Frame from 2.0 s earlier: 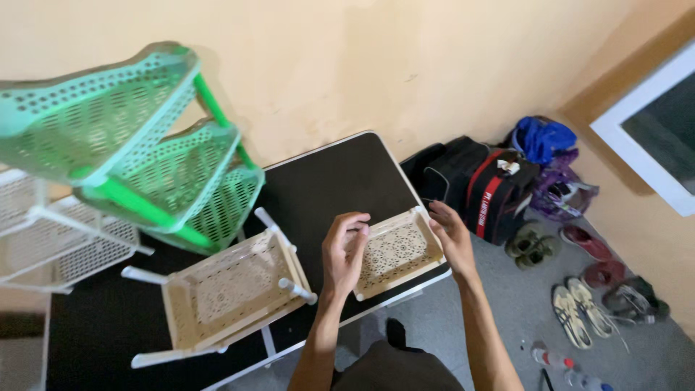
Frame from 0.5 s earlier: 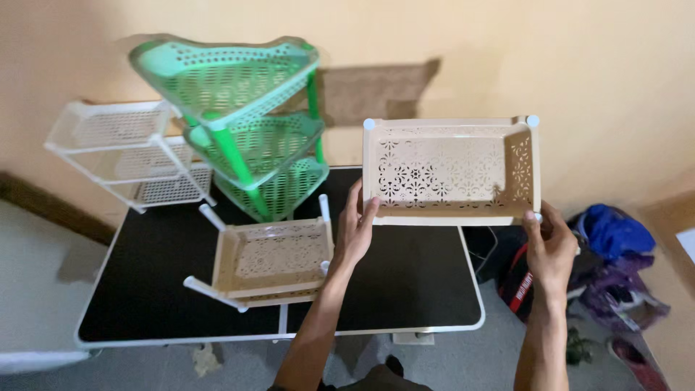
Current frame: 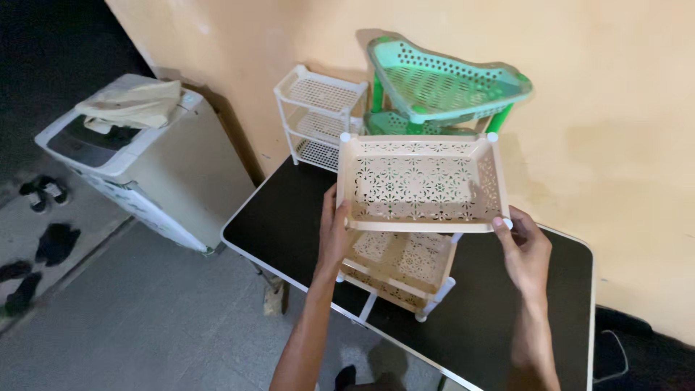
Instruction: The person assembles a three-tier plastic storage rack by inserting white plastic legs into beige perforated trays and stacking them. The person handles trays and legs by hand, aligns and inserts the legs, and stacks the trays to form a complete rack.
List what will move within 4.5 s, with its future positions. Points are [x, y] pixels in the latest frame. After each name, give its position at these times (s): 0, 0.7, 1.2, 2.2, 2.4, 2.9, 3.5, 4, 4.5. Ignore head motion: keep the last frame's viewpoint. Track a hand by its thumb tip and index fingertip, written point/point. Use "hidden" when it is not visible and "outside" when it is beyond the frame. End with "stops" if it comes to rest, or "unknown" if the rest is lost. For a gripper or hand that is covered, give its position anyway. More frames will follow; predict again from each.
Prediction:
beige perforated tray: [421, 182] [400, 200] [428, 202] outside outside outside outside [685, 349] [664, 336]
beige rack with white legs: [397, 266] [375, 273] [386, 266] [490, 284] [501, 289] [512, 292] [498, 314] [486, 281] [481, 279]
left hand: [344, 202]/[344, 187] [322, 203]/[339, 196] [340, 243]/[331, 232] [498, 251]/[485, 244] [521, 264]/[508, 255] [539, 279]/[528, 266] [523, 284]/[508, 275] [517, 309]/[508, 296] [524, 356]/[519, 313]
right hand: [497, 218]/[504, 204] [350, 236]/[325, 207] [386, 229]/[352, 202] [640, 264]/[654, 228] [645, 279]/[661, 242] [647, 295]/[679, 251] [623, 303]/[648, 257] [690, 249]/[678, 233] [630, 259]/[626, 253]

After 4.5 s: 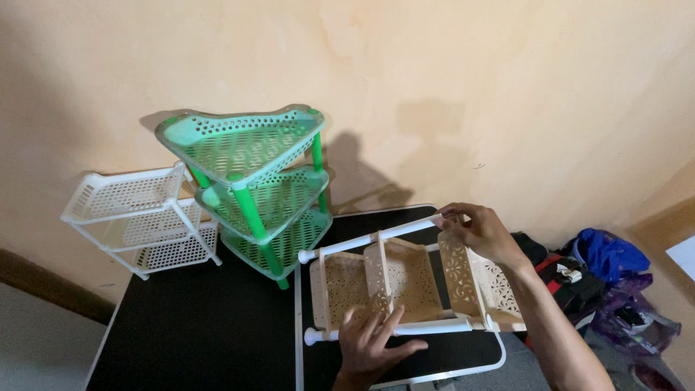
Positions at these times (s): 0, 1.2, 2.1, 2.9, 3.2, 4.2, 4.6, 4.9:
beige perforated tray: [478, 278] [453, 275] [456, 302] [449, 294] [444, 290] [448, 298] [443, 297] [440, 286]
beige rack with white legs: [375, 288] [362, 298] [362, 296] [356, 310] [350, 308] [356, 320] [351, 318] [342, 298]
left hand: [422, 346]/[401, 311] [399, 268]/[400, 246] [429, 366]/[434, 351] [374, 265]/[380, 247] [373, 264]/[379, 244] [393, 282]/[381, 261] [394, 289]/[382, 272] [407, 315]/[397, 300]
right hand: [439, 225]/[437, 220] [429, 247]/[420, 234] [436, 218]/[439, 220] [408, 269]/[407, 247] [410, 265]/[416, 250] [409, 281]/[394, 249] [412, 292]/[396, 257] [446, 214]/[433, 198]

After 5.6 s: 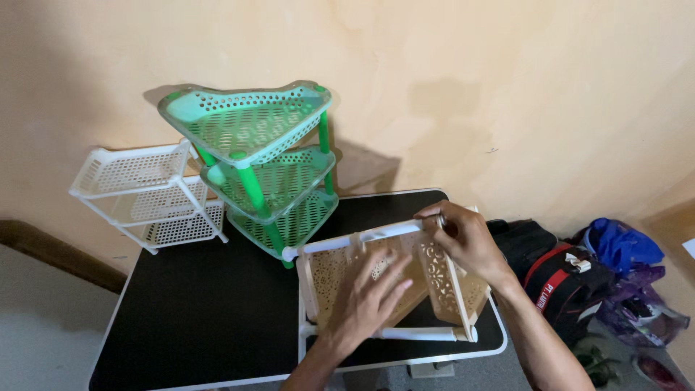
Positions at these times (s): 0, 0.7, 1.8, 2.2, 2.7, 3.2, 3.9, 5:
beige perforated tray: [452, 277] [449, 263] [395, 194] [404, 204] [433, 203] [449, 195] [395, 283] [435, 193]
beige rack with white legs: [361, 285] [347, 281] [402, 290] [406, 308] [409, 295] [428, 278] [389, 351] [424, 248]
left hand: [409, 279]/[403, 255] [405, 256]/[399, 236] [300, 211]/[310, 203] [316, 224]/[327, 227] [368, 233]/[373, 233] [408, 263]/[418, 258] [327, 272]/[340, 269] [367, 219]/[375, 217]
right hand: [430, 226]/[421, 215] [432, 243]/[415, 223] [488, 224]/[460, 224] [483, 243]/[455, 258] [499, 260]/[483, 252] [494, 276]/[491, 270] [484, 282]/[478, 265] [488, 235]/[481, 229]

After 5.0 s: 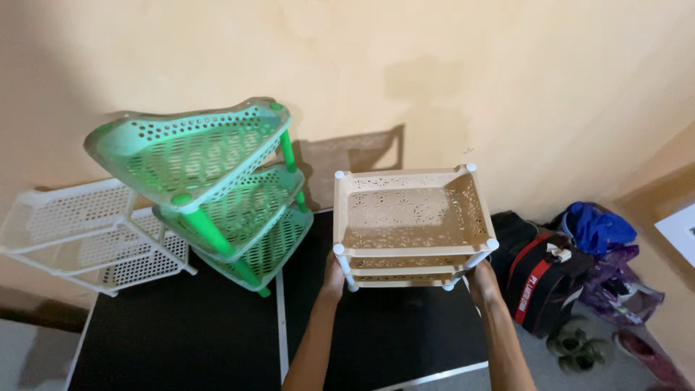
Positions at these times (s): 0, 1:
beige perforated tray: [410, 212] [380, 180]
beige rack with white legs: [404, 270] [385, 226]
left hand: [342, 244]/[351, 241] [340, 211]/[343, 209]
right hand: [468, 252]/[460, 246] [429, 200]/[421, 203]

